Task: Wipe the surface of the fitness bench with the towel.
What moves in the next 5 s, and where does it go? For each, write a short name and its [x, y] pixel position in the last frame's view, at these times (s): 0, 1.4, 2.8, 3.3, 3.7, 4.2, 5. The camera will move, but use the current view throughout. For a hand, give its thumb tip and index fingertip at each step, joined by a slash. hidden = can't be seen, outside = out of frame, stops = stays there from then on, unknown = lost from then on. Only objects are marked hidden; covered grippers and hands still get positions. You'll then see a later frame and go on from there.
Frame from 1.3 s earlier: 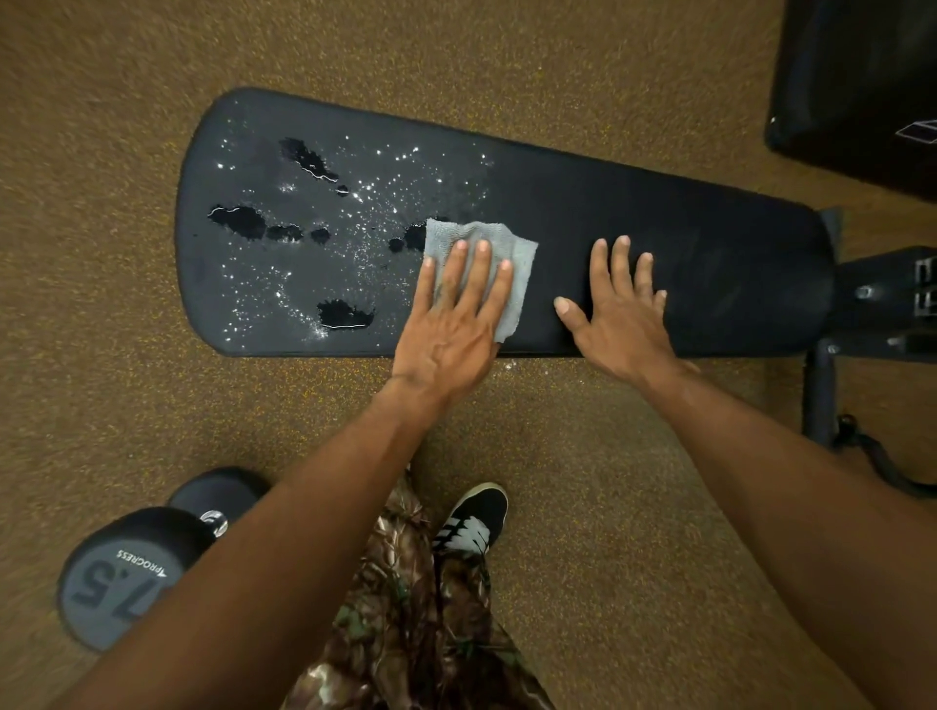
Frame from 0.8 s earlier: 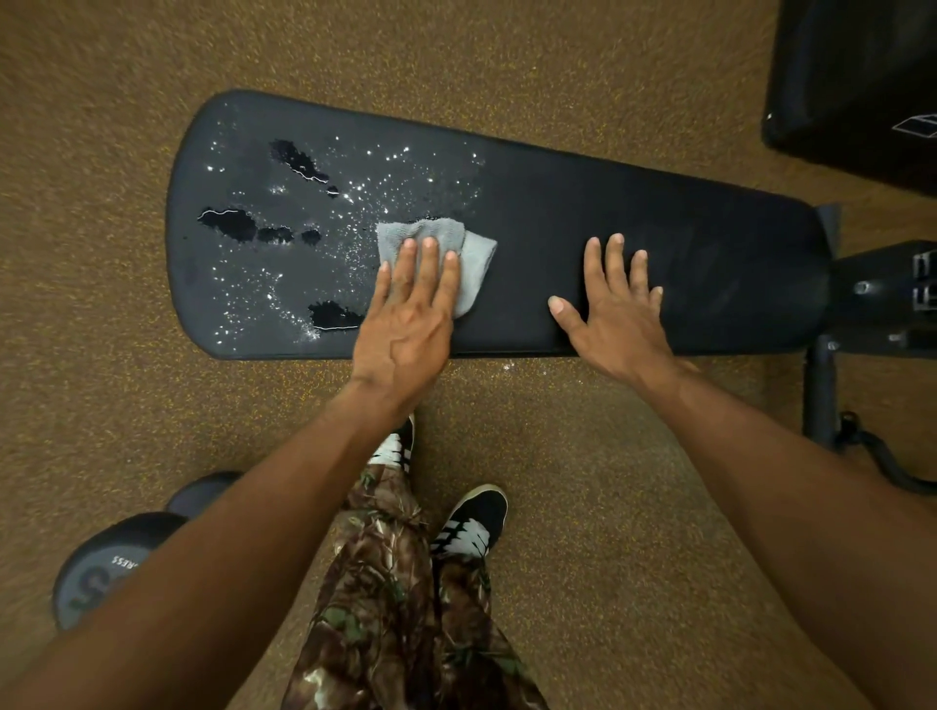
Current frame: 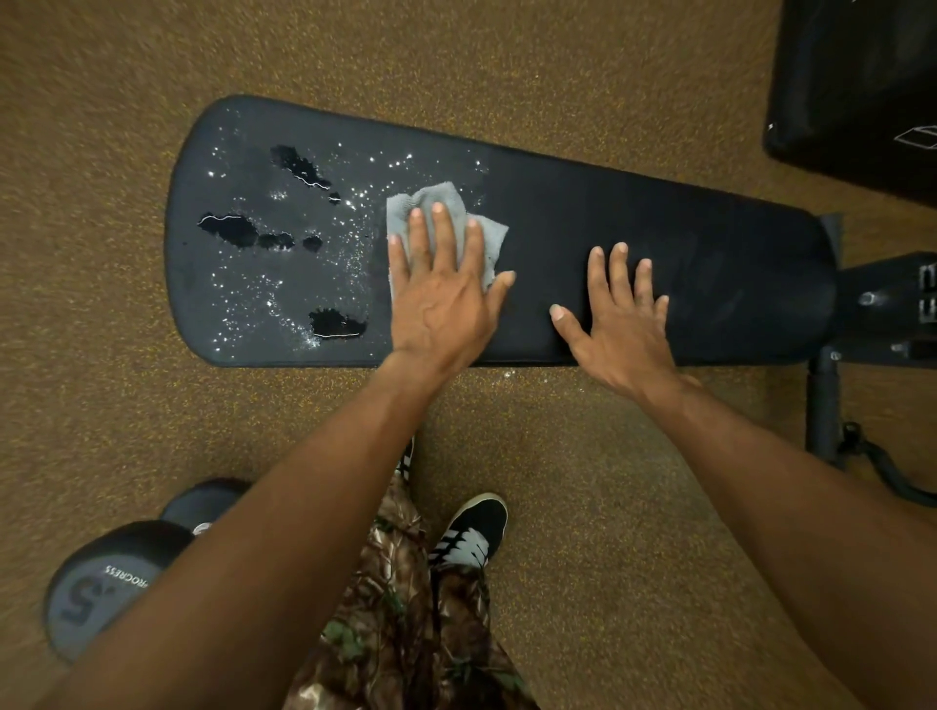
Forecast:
light grey towel: [442, 237] [502, 200] [411, 150] [472, 151] [458, 176] [366, 133] [416, 158]
left hand: [499, 273]/[466, 221] [399, 270]/[354, 204] [404, 281]/[355, 202] stops
right hand: [556, 307]/[599, 252] [462, 231]/[480, 179] [370, 164]/[383, 116] [427, 163]/[442, 115] [457, 213]/[436, 153] [342, 168]/[336, 115] [426, 203]/[390, 146]

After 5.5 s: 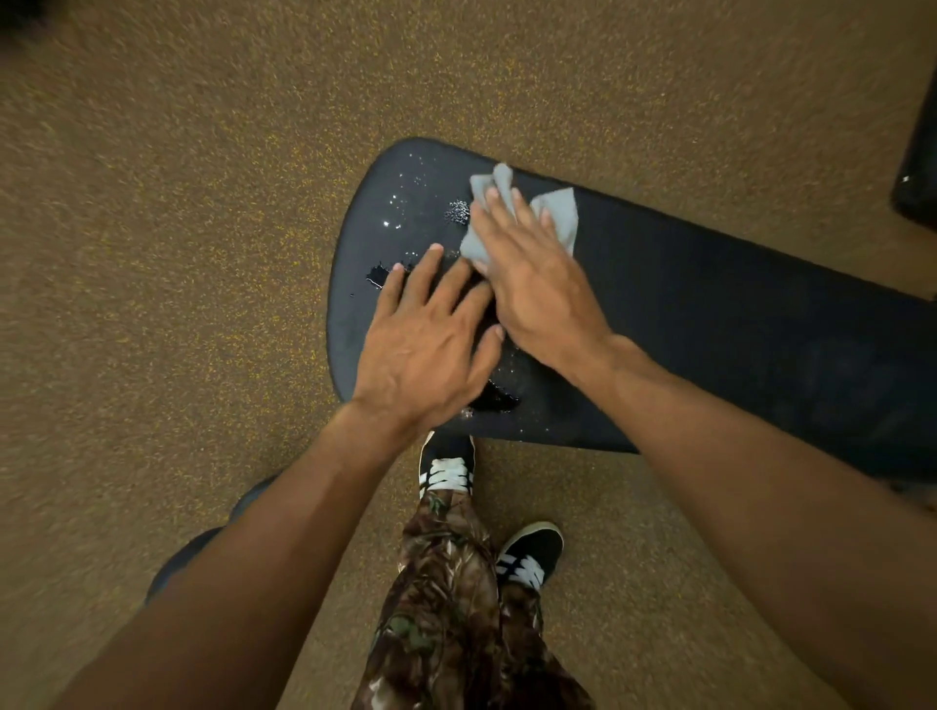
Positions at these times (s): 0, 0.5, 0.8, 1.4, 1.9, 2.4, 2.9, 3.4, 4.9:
light grey towel: [518, 220] [559, 238] [609, 292] [581, 311] [536, 313] [495, 313] [503, 332] [555, 369] [532, 443]
left hand: [497, 328]/[482, 279] [467, 326]/[455, 273] [463, 330]/[457, 272] [457, 330]/[459, 270] [437, 328]/[454, 273] [404, 322]/[424, 261] [402, 326]/[424, 262] [401, 326]/[423, 262] [415, 345]/[421, 285]
right hand: [493, 260]/[484, 205] [508, 259]/[523, 207] [604, 330]/[584, 271] [583, 350]/[555, 290] [538, 359]/[509, 291] [461, 344]/[468, 288] [458, 347]/[479, 295] [512, 387]/[534, 336] [537, 501]/[513, 430]

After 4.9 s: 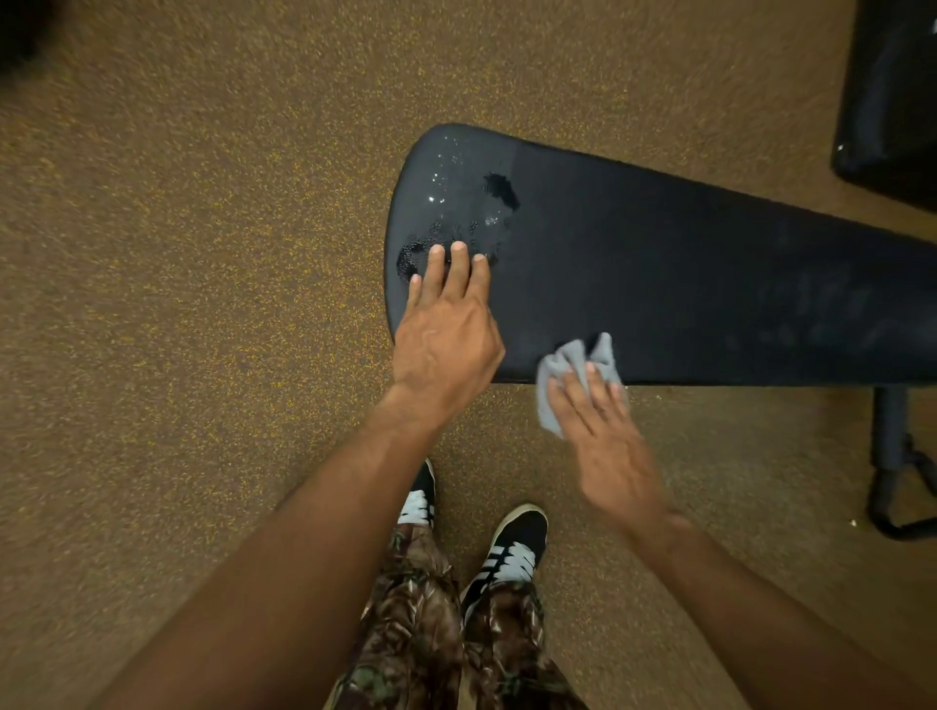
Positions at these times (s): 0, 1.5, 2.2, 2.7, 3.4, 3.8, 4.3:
light grey towel: [580, 384] [536, 375] [531, 360] [540, 370] [552, 366] [486, 354] [473, 349]
left hand: [474, 301]/[470, 250] [469, 292]/[481, 264] [522, 332]/[496, 290] [542, 340]/[501, 324] [517, 300]/[506, 303] [458, 325]/[434, 290] [538, 391]/[517, 333]
right hand: [590, 437]/[563, 373] [526, 379]/[537, 327] [545, 353]/[559, 330] [607, 316]/[581, 315] [615, 309]/[575, 340] [580, 300]/[578, 310] [579, 319]/[596, 260]

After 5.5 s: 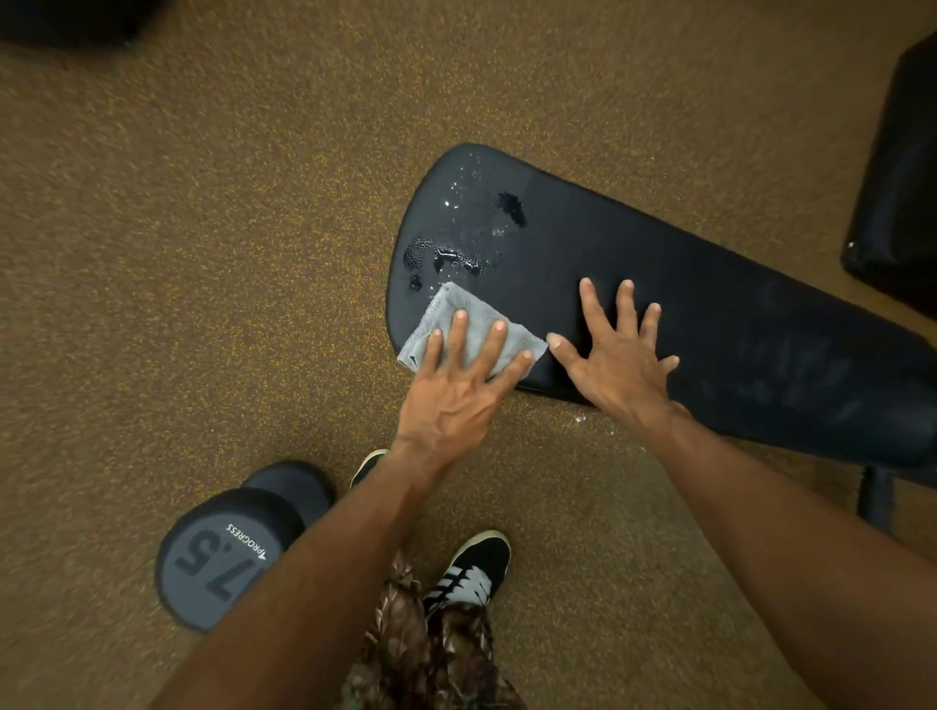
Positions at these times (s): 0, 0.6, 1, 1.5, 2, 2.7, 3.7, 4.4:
light grey towel: [468, 338] [517, 349] [443, 324] [412, 314] [479, 319] [432, 309] [410, 234] [464, 271]
left hand: [485, 383]/[525, 338] [541, 395]/[563, 348] [459, 359]/[474, 310] [425, 344]/[437, 285] [495, 350]/[517, 297] [435, 352]/[476, 299] [440, 257]/[455, 216] [484, 305]/[510, 272]
right hand: [550, 335]/[585, 280] [563, 332]/[588, 280] [559, 331]/[586, 280] [558, 331]/[586, 282] [557, 331]/[585, 282] [556, 332]/[587, 284] [508, 317]/[578, 261] [509, 317]/[579, 261]

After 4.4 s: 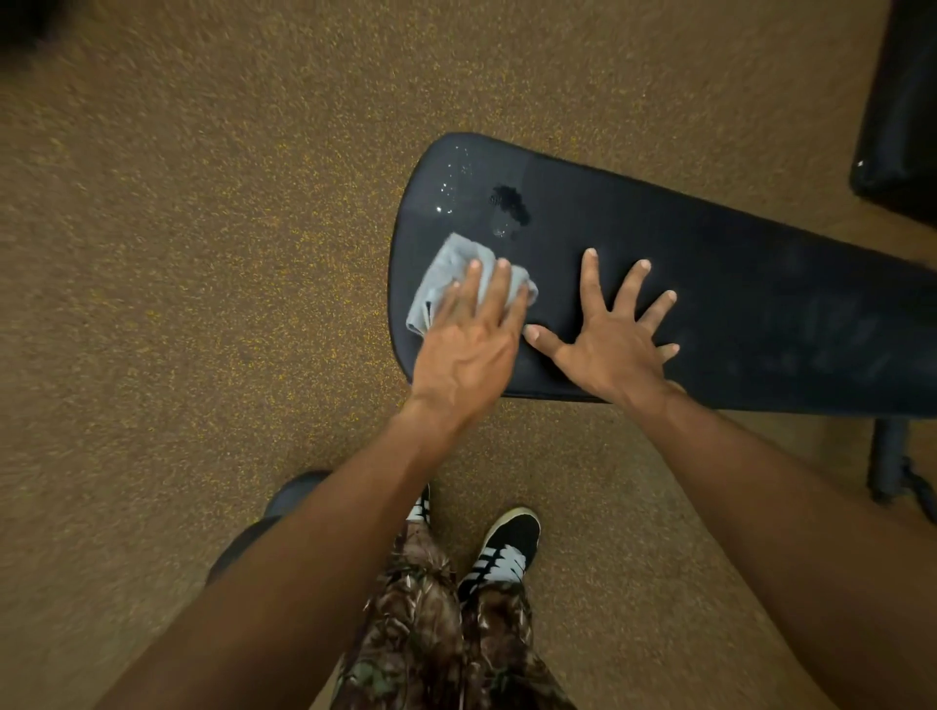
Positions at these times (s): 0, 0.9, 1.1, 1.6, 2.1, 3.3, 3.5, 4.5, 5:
light grey towel: [468, 287] [409, 246] [428, 210] [429, 230] [484, 280] [517, 204] [483, 237] [441, 164] [448, 172]
left hand: [497, 325]/[517, 278] [416, 285]/[445, 235] [451, 231]/[468, 177] [436, 269]/[462, 228] [492, 325]/[512, 290] [545, 224]/[557, 190] [491, 281]/[512, 255] [447, 194]/[487, 120] [457, 175]/[463, 130]

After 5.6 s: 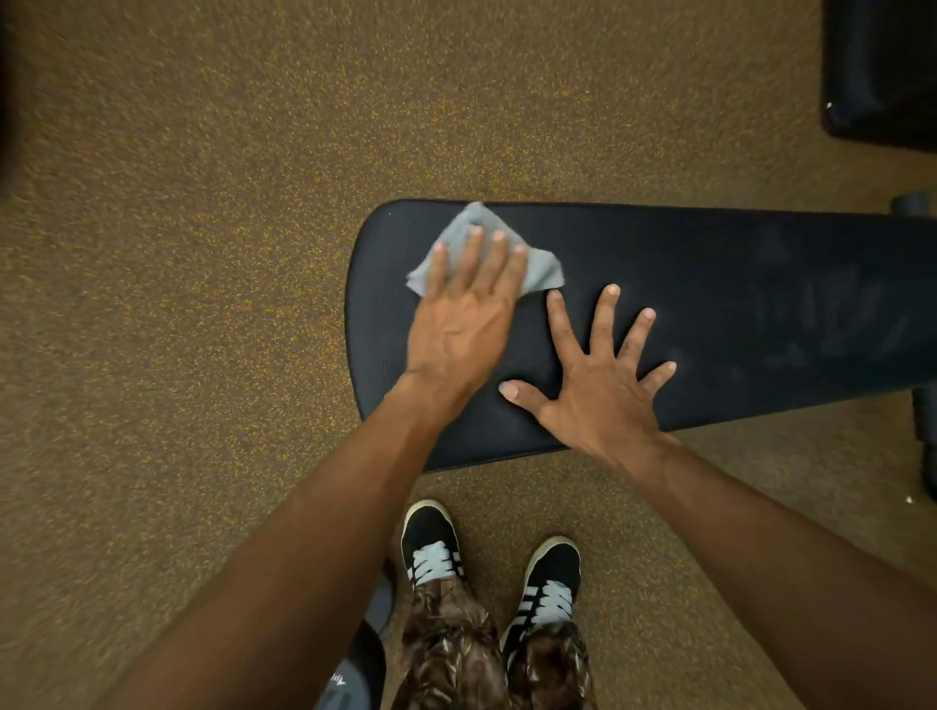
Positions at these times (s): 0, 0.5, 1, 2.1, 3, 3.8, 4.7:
light grey towel: [482, 258] [416, 219] [542, 241] [517, 293] [549, 319] [695, 352] [813, 337]
left hand: [489, 291]/[505, 245] [440, 219]/[432, 181] [514, 211]/[529, 197] [411, 252]/[415, 263] [540, 361]/[485, 297] [631, 348]/[571, 293] [707, 388]/[675, 330]
right hand: [501, 381]/[556, 294] [501, 380]/[558, 293] [577, 320]/[602, 289] [467, 363]/[466, 304] [559, 375]/[531, 323] [665, 408]/[660, 332] [767, 360]/[756, 318]

